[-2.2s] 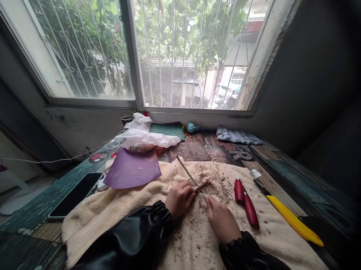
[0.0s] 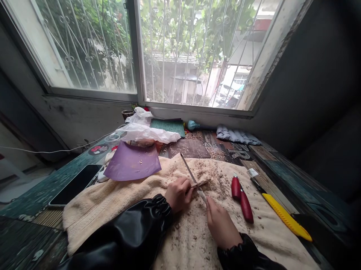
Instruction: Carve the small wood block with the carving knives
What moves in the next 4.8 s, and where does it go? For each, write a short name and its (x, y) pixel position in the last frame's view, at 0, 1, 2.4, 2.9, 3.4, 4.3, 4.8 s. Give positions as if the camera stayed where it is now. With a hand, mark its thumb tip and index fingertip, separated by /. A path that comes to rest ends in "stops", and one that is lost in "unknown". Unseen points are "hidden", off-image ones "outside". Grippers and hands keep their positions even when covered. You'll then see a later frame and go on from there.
long thin metal carving tool with white handle: (196, 183) (196, 183) (197, 184) (197, 182) (200, 176) (192, 180) (192, 180)
left hand: (192, 189)/(189, 191) (193, 191)/(191, 191) (163, 164)/(181, 161) (164, 165)/(183, 162) (186, 177)/(192, 182) (195, 190)/(192, 199) (194, 189)/(192, 201)
right hand: (211, 208)/(202, 199) (209, 211)/(199, 194) (208, 203)/(204, 205) (208, 201)/(204, 202) (211, 199)/(206, 193) (206, 203)/(200, 195) (205, 202)/(201, 197)

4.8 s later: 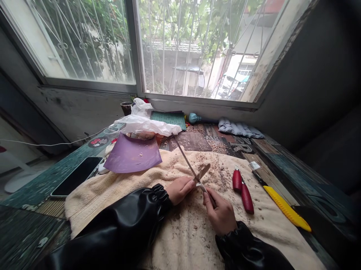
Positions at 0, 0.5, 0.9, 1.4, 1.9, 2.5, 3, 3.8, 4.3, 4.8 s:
small wood block: (201, 174) (202, 174) (203, 175) (195, 172) (194, 172) (192, 171) (191, 178) (195, 176) (197, 178) (207, 183)
long thin metal carving tool with white handle: (193, 173) (193, 171) (198, 167) (209, 166) (209, 166) (207, 171) (198, 180) (201, 183) (195, 176) (204, 180)
left hand: (195, 181)/(193, 193) (196, 182)/(193, 195) (196, 180)/(198, 193) (194, 180)/(193, 185) (193, 178)/(191, 167) (191, 179)/(190, 171) (192, 182)/(184, 185) (192, 182)/(192, 180) (193, 182)/(192, 184) (201, 187)/(198, 188)
right hand: (206, 194)/(202, 189) (205, 195)/(202, 190) (205, 192)/(202, 186) (210, 187)/(208, 186) (212, 188)/(209, 186) (216, 189)/(213, 182) (210, 196)/(204, 197) (215, 200)/(207, 199) (211, 195)/(204, 189) (219, 199)/(212, 195)

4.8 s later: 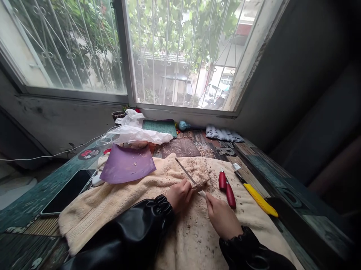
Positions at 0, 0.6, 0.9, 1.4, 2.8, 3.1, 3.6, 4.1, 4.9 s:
small wood block: (197, 186) (196, 184) (194, 178) (193, 179) (193, 178) (193, 178) (198, 184) stops
long thin metal carving tool with white handle: (195, 184) (195, 185) (199, 192) (196, 188) (194, 185) (195, 185) (198, 186) (199, 190) (193, 182)
left hand: (193, 190)/(190, 191) (191, 189)/(189, 190) (188, 184)/(186, 186) (188, 183)/(186, 186) (188, 183)/(186, 185) (188, 182)/(186, 184) (192, 188)/(191, 190) stops
right hand: (208, 199)/(202, 196) (207, 203)/(202, 196) (211, 211)/(205, 203) (206, 206)/(200, 199) (202, 204)/(198, 200) (203, 200)/(199, 198) (205, 201)/(201, 201) (208, 206)/(204, 205) (201, 197)/(198, 198)

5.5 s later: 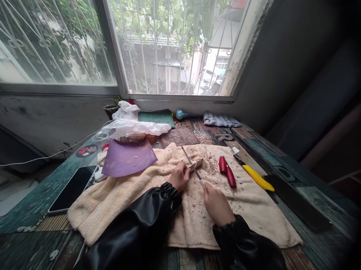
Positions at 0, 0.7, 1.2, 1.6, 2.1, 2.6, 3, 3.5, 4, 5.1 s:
small wood block: (195, 166) (197, 169) (200, 171) (198, 169) (199, 170) (197, 168) (198, 168) (200, 170) stops
right hand: (206, 188)/(202, 189) (207, 189)/(205, 190) (206, 186)/(203, 188) (207, 189)/(203, 191) (207, 190)/(204, 193) (206, 189)/(203, 192) (209, 192)/(205, 196) (209, 187)/(206, 192) (206, 186)/(204, 191) (206, 185)/(203, 190)

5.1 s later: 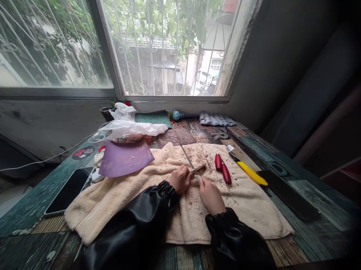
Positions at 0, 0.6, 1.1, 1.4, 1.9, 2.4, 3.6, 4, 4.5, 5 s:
long thin metal carving tool with white handle: (193, 169) (198, 175) (198, 176) (193, 167) stops
right hand: (202, 182)/(199, 187) (206, 187)/(204, 194) (205, 186)/(202, 192) (201, 180)/(198, 186) stops

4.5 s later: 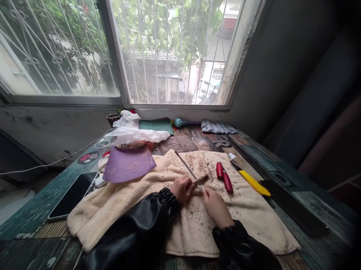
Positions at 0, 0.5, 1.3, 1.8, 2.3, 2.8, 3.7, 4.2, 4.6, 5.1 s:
small wood block: (199, 181) (200, 180) (199, 178) (198, 178) (199, 179) (196, 178) (190, 173) (187, 173) (192, 173) (193, 169)
long thin metal carving tool with white handle: (195, 178) (194, 177) (197, 178) (195, 177) (194, 177) (195, 178) (188, 170) (199, 166) (205, 160) (212, 158)
left hand: (192, 185)/(191, 187) (193, 184)/(192, 186) (193, 184)/(192, 186) (193, 184)/(192, 186) (194, 184)/(192, 187) (192, 182)/(190, 185) (188, 175)/(188, 176) (187, 178)/(186, 180) (190, 178)/(189, 181) (188, 174)/(184, 166)
right hand: (205, 192)/(202, 198) (205, 191)/(202, 196) (206, 192)/(203, 199) (204, 189)/(201, 195) (203, 188)/(200, 194) (204, 190)/(202, 197) (196, 179)/(193, 182) (205, 175)/(206, 179) (203, 171)/(203, 173) (206, 169)/(209, 174)

